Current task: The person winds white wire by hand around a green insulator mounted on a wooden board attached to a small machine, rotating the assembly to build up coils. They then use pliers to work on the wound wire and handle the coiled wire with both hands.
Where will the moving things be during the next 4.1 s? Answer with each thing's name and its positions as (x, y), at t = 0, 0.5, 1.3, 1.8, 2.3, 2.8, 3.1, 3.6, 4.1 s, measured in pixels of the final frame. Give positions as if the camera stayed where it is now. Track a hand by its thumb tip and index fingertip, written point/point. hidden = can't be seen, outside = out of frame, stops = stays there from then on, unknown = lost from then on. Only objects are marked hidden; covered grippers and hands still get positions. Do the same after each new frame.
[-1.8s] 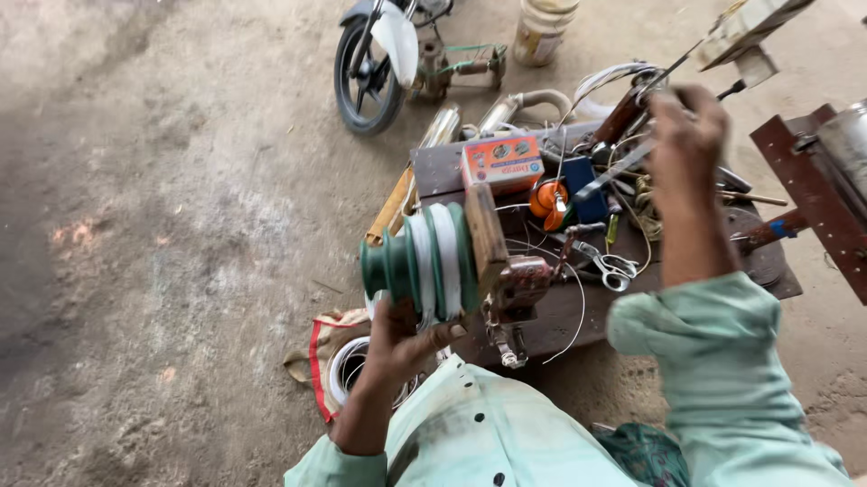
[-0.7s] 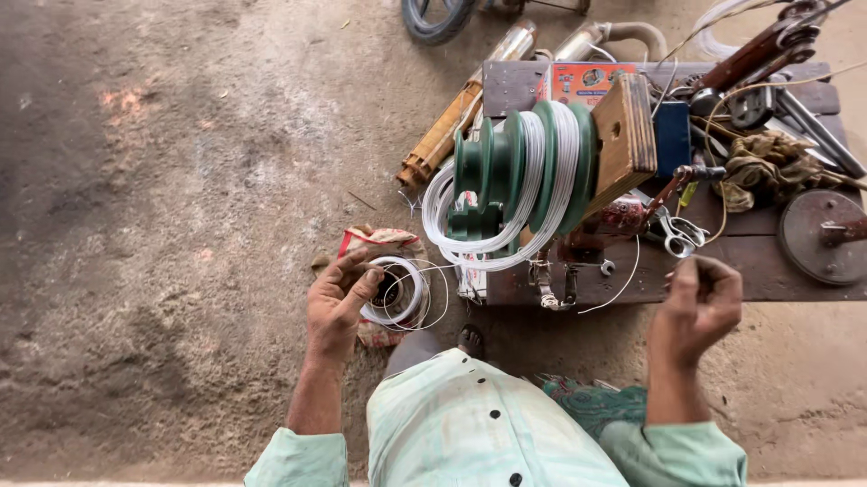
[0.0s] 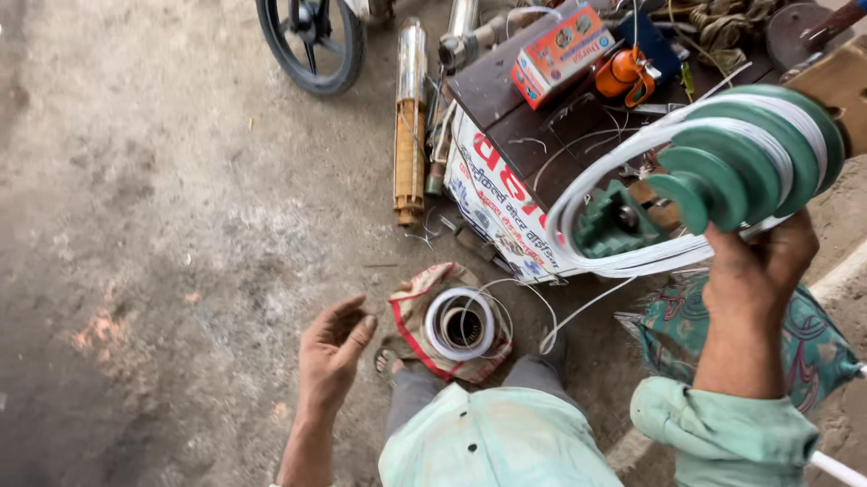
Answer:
green stepped winding form on wooden board: (752, 160) (761, 185) (732, 238) (698, 269) (677, 269) stops
bundle of wound white wire coils: (684, 187) (678, 214) (698, 251) (684, 284) (601, 253) outside outside (854, 178) (835, 237)
left hand: (368, 320)/(360, 296) (429, 262)/(439, 221) (648, 222)/(716, 111) (653, 217)/(684, 193) (616, 179)/(659, 151) outside outside (849, 94)/outside (865, 177)/outside
right hand: (703, 209)/(737, 181) (724, 229)/(768, 231) (750, 291)/(835, 261) (736, 319)/(814, 303) (657, 296)/(720, 261) outside outside outside (839, 298)/outside

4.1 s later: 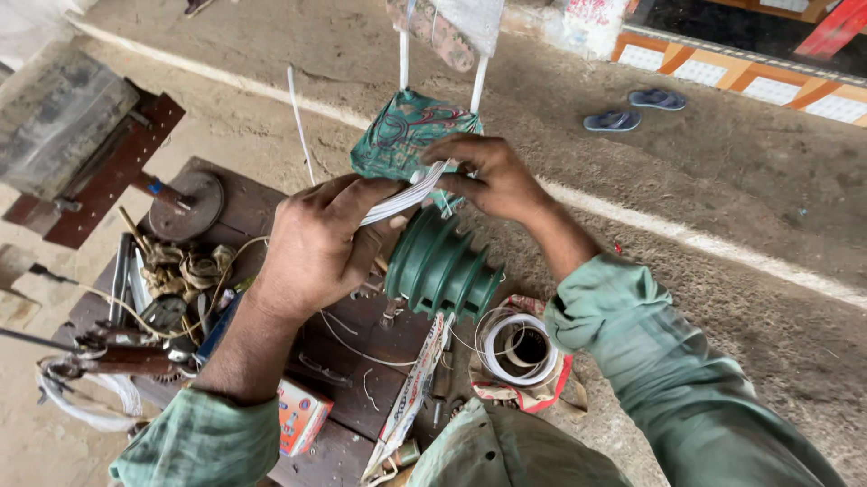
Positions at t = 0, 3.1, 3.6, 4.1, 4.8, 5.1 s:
bundle of wound white wire coils: (400, 199) hidden (458, 198) (461, 207) stops
white wire strand: (490, 318) (514, 292) (507, 284) (500, 347) (471, 298) (462, 279)
right hand: (438, 183)/(423, 156) (487, 258)/(484, 251) (488, 259)/(481, 246) (474, 295)/(470, 292) (452, 391)/(463, 387) (495, 246)/(528, 233)

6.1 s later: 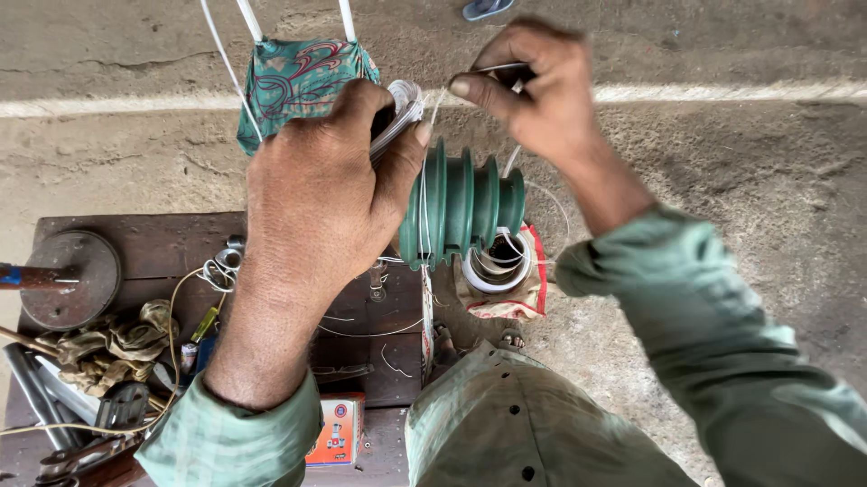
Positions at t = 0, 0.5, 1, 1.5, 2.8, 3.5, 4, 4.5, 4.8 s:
white wire strand: (424, 196) (420, 215) (418, 216) (422, 218) (420, 215) (434, 205) (437, 196) (430, 207) (430, 205)
right hand: (454, 99)/(478, 102) (431, 297)/(434, 300) (454, 243)/(457, 246) (449, 326)/(452, 312) (450, 249)/(474, 227) (422, 322)/(438, 324) (442, 109)/(460, 119) (435, 323)/(446, 318) (450, 90)/(475, 84)

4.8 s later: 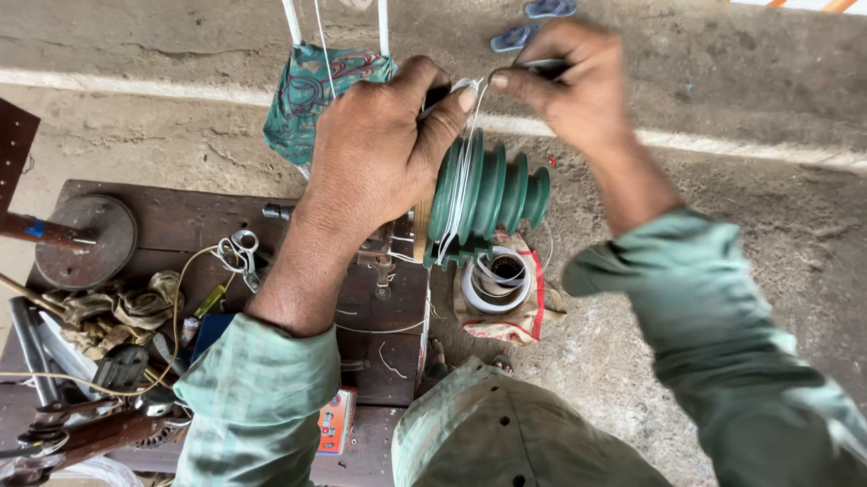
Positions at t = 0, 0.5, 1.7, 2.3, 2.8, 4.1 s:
bundle of wound white wire coils: (455, 92) (448, 100) (436, 88) stops
left hand: (470, 100)/(437, 99) (469, 101)/(439, 102) (453, 92)/(418, 96) stops
right hand: (493, 88)/(515, 85) (432, 296)/(442, 307) (442, 291)/(453, 284) (439, 250)/(447, 261) (479, 132)/(503, 126) (432, 260)/(444, 275)

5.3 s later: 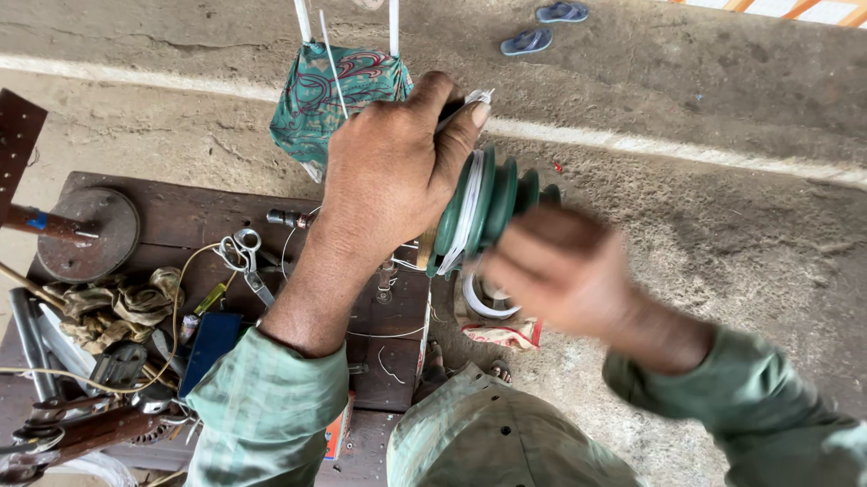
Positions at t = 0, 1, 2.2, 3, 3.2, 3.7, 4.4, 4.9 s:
right hand: (483, 261)/(499, 251) (504, 125)/(538, 113) (468, 225)/(474, 218) (467, 155)/(477, 158) (443, 265)/(449, 265) (465, 271)/(464, 259) (463, 324)/(471, 311) (487, 133)/(496, 140)

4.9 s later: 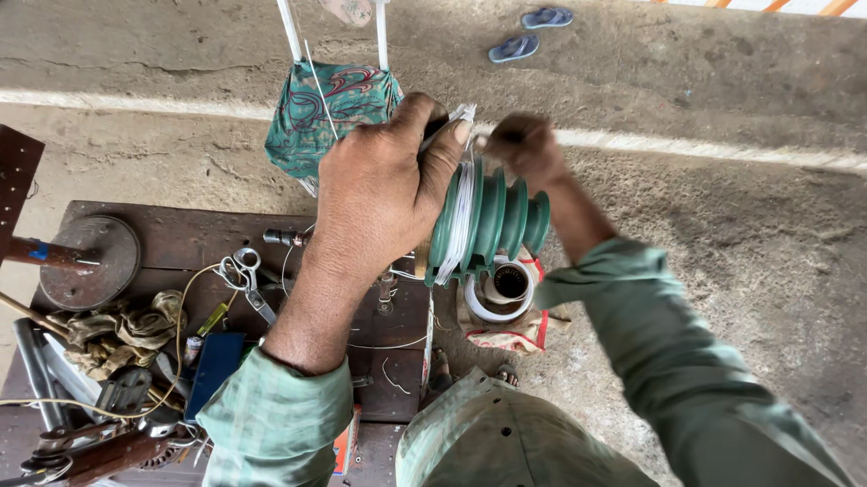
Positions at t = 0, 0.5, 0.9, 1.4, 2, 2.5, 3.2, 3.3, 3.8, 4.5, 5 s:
right hand: (477, 142)/(487, 147) (428, 330)/(440, 327) (486, 115)/(515, 117) (432, 313)/(444, 316) (468, 162)/(483, 165) (444, 326)/(460, 323) (449, 279)/(451, 283) (436, 303)/(444, 310) (464, 332)/(469, 319) (478, 247)/(513, 242) (483, 207)/(470, 202)

